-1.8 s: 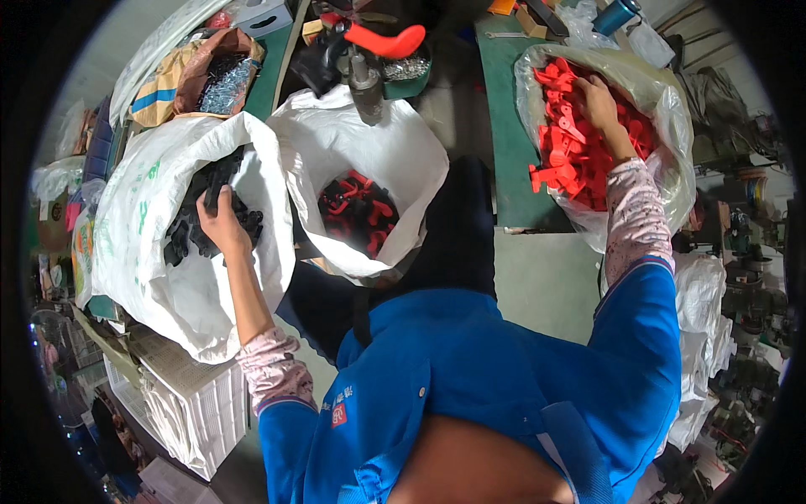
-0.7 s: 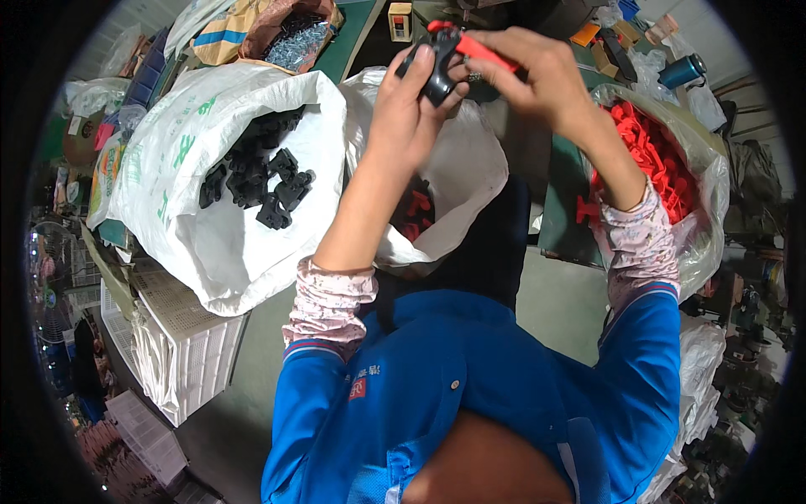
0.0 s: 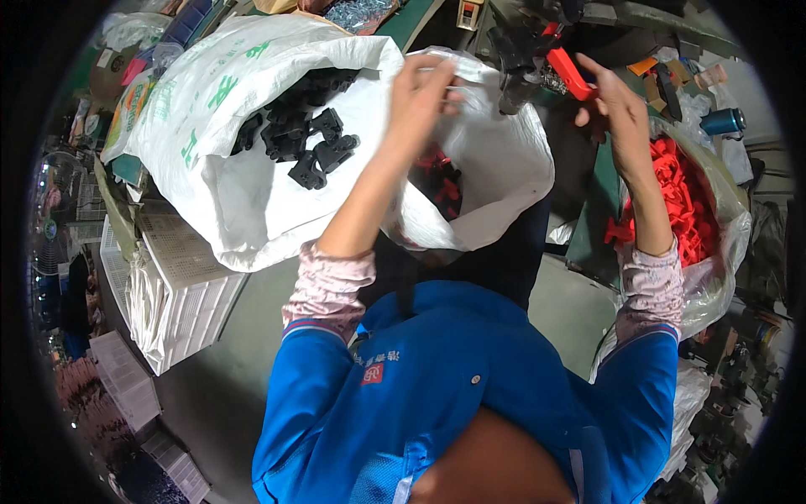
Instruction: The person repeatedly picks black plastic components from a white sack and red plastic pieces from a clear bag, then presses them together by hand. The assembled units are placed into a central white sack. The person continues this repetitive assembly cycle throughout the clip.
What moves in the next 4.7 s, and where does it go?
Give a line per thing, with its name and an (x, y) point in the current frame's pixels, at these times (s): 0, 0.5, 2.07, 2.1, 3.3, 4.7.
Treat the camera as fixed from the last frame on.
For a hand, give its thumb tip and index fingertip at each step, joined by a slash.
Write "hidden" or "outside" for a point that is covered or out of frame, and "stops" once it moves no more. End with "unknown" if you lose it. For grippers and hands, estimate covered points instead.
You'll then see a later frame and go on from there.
red plastic lever: (570, 73) (523, 49) hidden hidden hidden hidden
black plastic component: hidden (314, 115) (513, 43) (513, 42) (476, 58) hidden
red plastic lever: hidden hidden (561, 50) (561, 50) (501, 62) hidden
black plastic component: hidden hidden hidden hidden (326, 121) (508, 50)
red plastic lever: hidden hidden hidden hidden (679, 139) (558, 64)
left hand: (444, 65)/(442, 66) (337, 121)/(314, 96) (530, 16)/(538, 31) (534, 9)/(545, 27) (321, 103)/(345, 94) (528, 31)/(526, 48)
right hand: (605, 77)/(579, 72) (664, 150)/(668, 150) (564, 57)/(562, 47) (564, 58)/(560, 53) (680, 153)/(679, 139) (558, 65)/(548, 66)

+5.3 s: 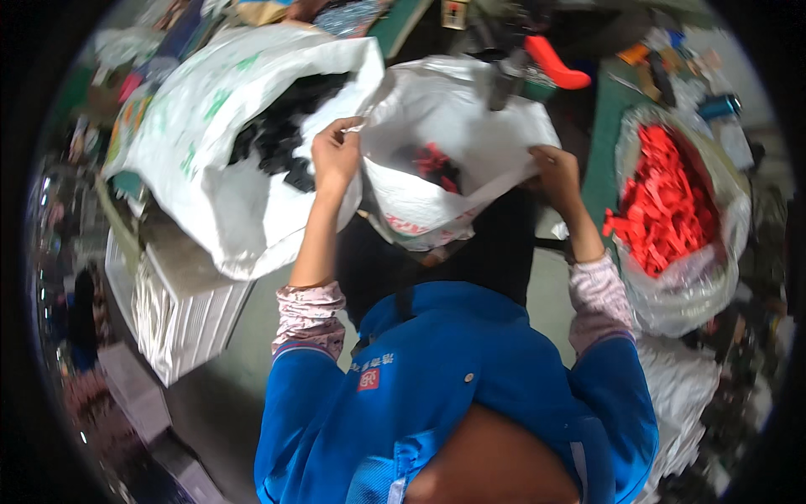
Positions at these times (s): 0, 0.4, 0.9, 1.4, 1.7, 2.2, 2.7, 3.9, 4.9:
white woven sack: (451, 151) (497, 156) stops
black plastic component: hidden hidden (271, 137) (488, 124) (482, 110) (506, 43) (501, 44) hidden hidden
red plastic lever: hidden hidden hidden (593, 138) (527, 104) (557, 40) (564, 72) hidden hidden
black plastic component: hidden hidden hidden hidden hidden hidden hidden (488, 117) (493, 52)
red plastic lever: hidden hidden hidden hidden hidden hidden hidden (569, 127) (545, 58)
left hand: (353, 137)/(361, 126) (289, 145)/(287, 119) (291, 131)/(278, 115) (480, 110)/(486, 107) (490, 98)/(499, 100) (504, 22)/(517, 32) (379, 123)/(373, 112) (495, 109)/(500, 101) (476, 46)/(484, 57)
right hand: (537, 155)/(529, 154) (525, 177)/(527, 161) (688, 191)/(691, 188) (610, 147)/(597, 139) (539, 119)/(525, 113) (553, 54)/(551, 44) (604, 91)/(587, 75) (591, 145)/(584, 138) (555, 65)/(545, 58)

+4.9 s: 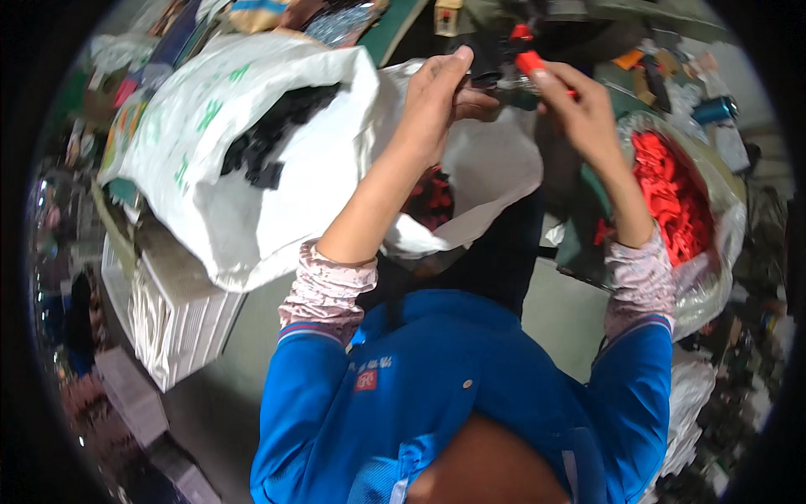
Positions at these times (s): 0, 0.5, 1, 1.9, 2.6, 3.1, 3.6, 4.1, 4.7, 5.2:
black plastic component: (482, 60) (455, 50) hidden hidden hidden hidden hidden hidden hidden hidden
red plastic lever: (535, 66) (515, 72) (515, 72) hidden hidden hidden hidden hidden hidden hidden
black plastic component: (264, 175) (264, 178) (319, 146) (500, 70) (489, 57) (489, 57) hidden hidden hidden hidden
black plastic component: hidden hidden hidden hidden hidden (248, 167) (429, 141) (475, 130) (485, 80) (485, 60)
red plastic lever: hidden hidden hidden hidden hidden hidden (657, 197) (519, 117) (532, 78) (539, 73)
left hand: (463, 58)/(472, 68) (267, 189)/(263, 162) (304, 143)/(312, 137) (484, 48)/(503, 57) (272, 133)/(262, 129) (248, 147)/(248, 147) (419, 132)/(426, 126) (478, 117)/(489, 117) (476, 60)/(482, 56) (412, 67)/(428, 74)
right hand: (543, 75)/(535, 68) (588, 192)/(582, 191) (654, 183)/(665, 190) (534, 79)/(534, 66) (596, 169)/(585, 158) (628, 215)/(634, 213) (646, 200)/(654, 184) (530, 137)/(517, 129) (529, 90)/(523, 77) (565, 83)/(551, 74)

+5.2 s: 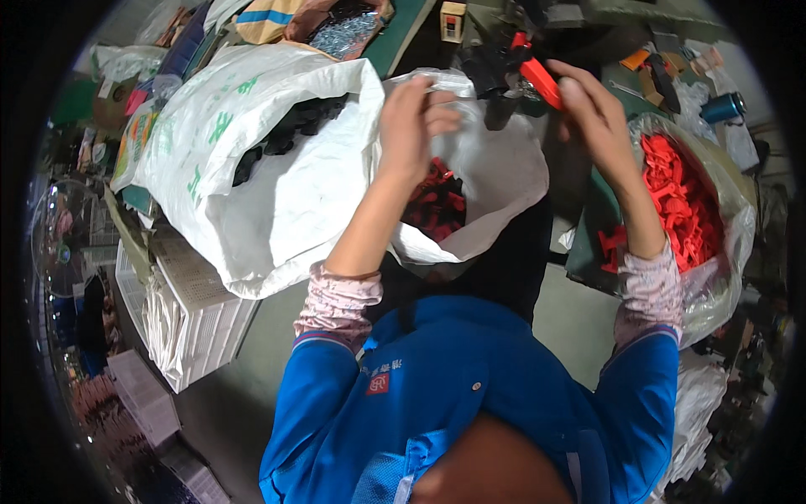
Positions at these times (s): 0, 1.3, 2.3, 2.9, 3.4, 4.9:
white sack with green print: (254, 161) (270, 149) (253, 168) (266, 160) stops
black plastic component: hidden hidden hidden hidden (318, 152) (483, 62)
red plastic lever: hidden hidden hidden (610, 237) (629, 217) (547, 81)
left hand: (414, 78)/(431, 83) (268, 89)/(260, 81) (295, 142)/(291, 132) (294, 129)/(283, 111) (317, 151)/(319, 144) (410, 83)/(419, 84)
right hand: (567, 89)/(553, 79) (361, 267)/(349, 222) (373, 272)/(367, 238) (613, 257)/(619, 242) (616, 224)/(623, 219) (570, 87)/(555, 78)

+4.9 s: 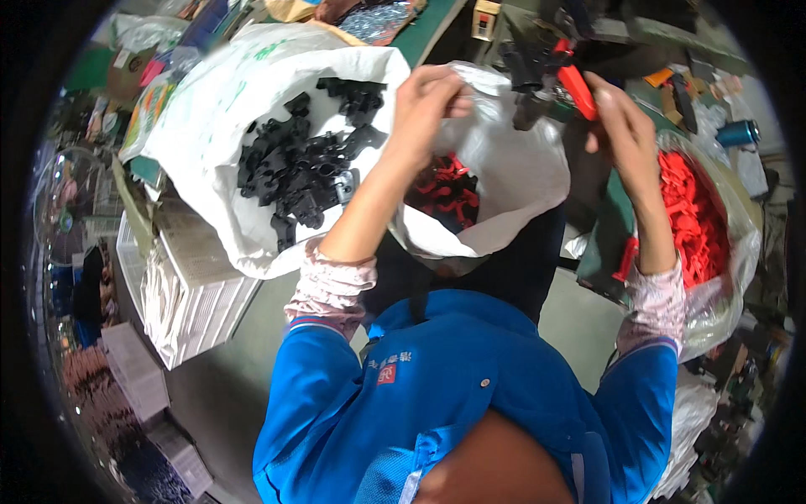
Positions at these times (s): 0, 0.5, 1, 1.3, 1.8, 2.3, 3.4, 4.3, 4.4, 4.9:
red plastic lever: (576, 88) (536, 72) (536, 72) hidden hidden hidden hidden hidden hidden hidden
black plastic component: hidden hidden (283, 123) (398, 136) (505, 137) (499, 119) (464, 26) hidden hidden hidden
red plastic lever: hidden hidden (623, 242) (607, 223) (547, 137) (539, 114) (552, 58) hidden hidden hidden
black plastic component: hidden hidden hidden hidden hidden hidden (351, 127) (513, 131) (514, 125) (536, 55)
red plastic lever: hidden hidden hidden hidden hidden hidden hidden (564, 126) (550, 127) (589, 70)
left hand: (445, 75)/(453, 77) (301, 101)/(283, 90) (270, 134)/(286, 120) (390, 128)/(409, 122) (520, 136)/(526, 127) (515, 108)/(526, 105) (349, 140)/(359, 118) (518, 123)/(527, 118) (518, 120)/(529, 116) (543, 37)/(546, 49)
right hand: (601, 96)/(587, 86) (591, 261)/(589, 253) (619, 255)/(629, 254) (610, 227)/(613, 220) (554, 164)/(558, 153) (551, 136)/(546, 122) (645, 241)/(647, 228) (570, 144)/(555, 133) (555, 141)/(542, 130) (575, 74)/(573, 66)

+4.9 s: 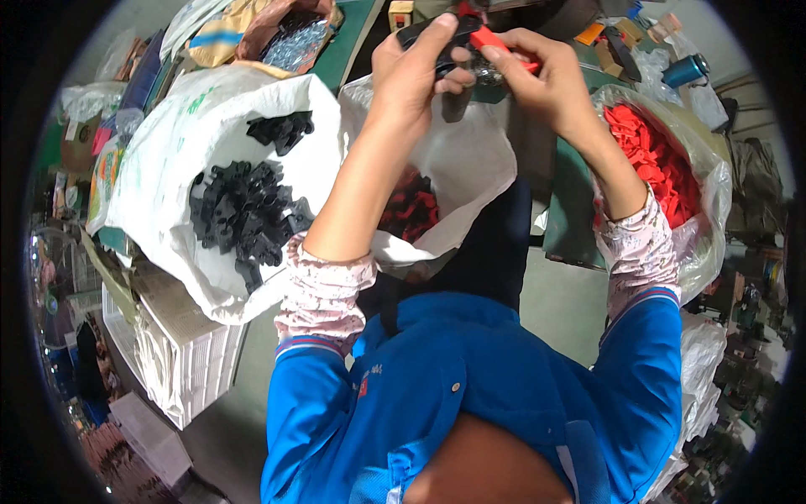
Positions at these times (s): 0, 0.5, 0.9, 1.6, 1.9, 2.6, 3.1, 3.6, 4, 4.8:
red plastic lever: (497, 45) (502, 76) (502, 76) hidden hidden hidden hidden hidden hidden hidden
black plastic component: hidden hidden (282, 133) (417, 139) (428, 124) (450, 51) (442, 45) (442, 45) hidden hidden
red plastic lever: hidden hidden hidden (581, 143) (478, 110) (501, 41) (511, 60) (511, 60) hidden hidden
black plastic component: hidden hidden hidden hidden hidden hidden hidden hidden (254, 148) (426, 141)
left hand: (449, 24)/(457, 35) (313, 117)/(310, 111) (288, 146)/(280, 124) (398, 124)/(411, 114) (429, 112)/(439, 105) (439, 34)/(450, 42) (320, 111)/(320, 107) (304, 119)/(300, 102) (258, 136)/(255, 135) (426, 127)/(435, 122)
right hand: (491, 52)/(489, 45) (565, 110)/(554, 93) (668, 201)/(674, 204) (596, 145)/(587, 137) (493, 121)/(477, 117) (490, 56)/(494, 43) (558, 97)/(541, 89) (676, 182)/(685, 184) (677, 185)/(689, 186) (485, 137)/(473, 123)

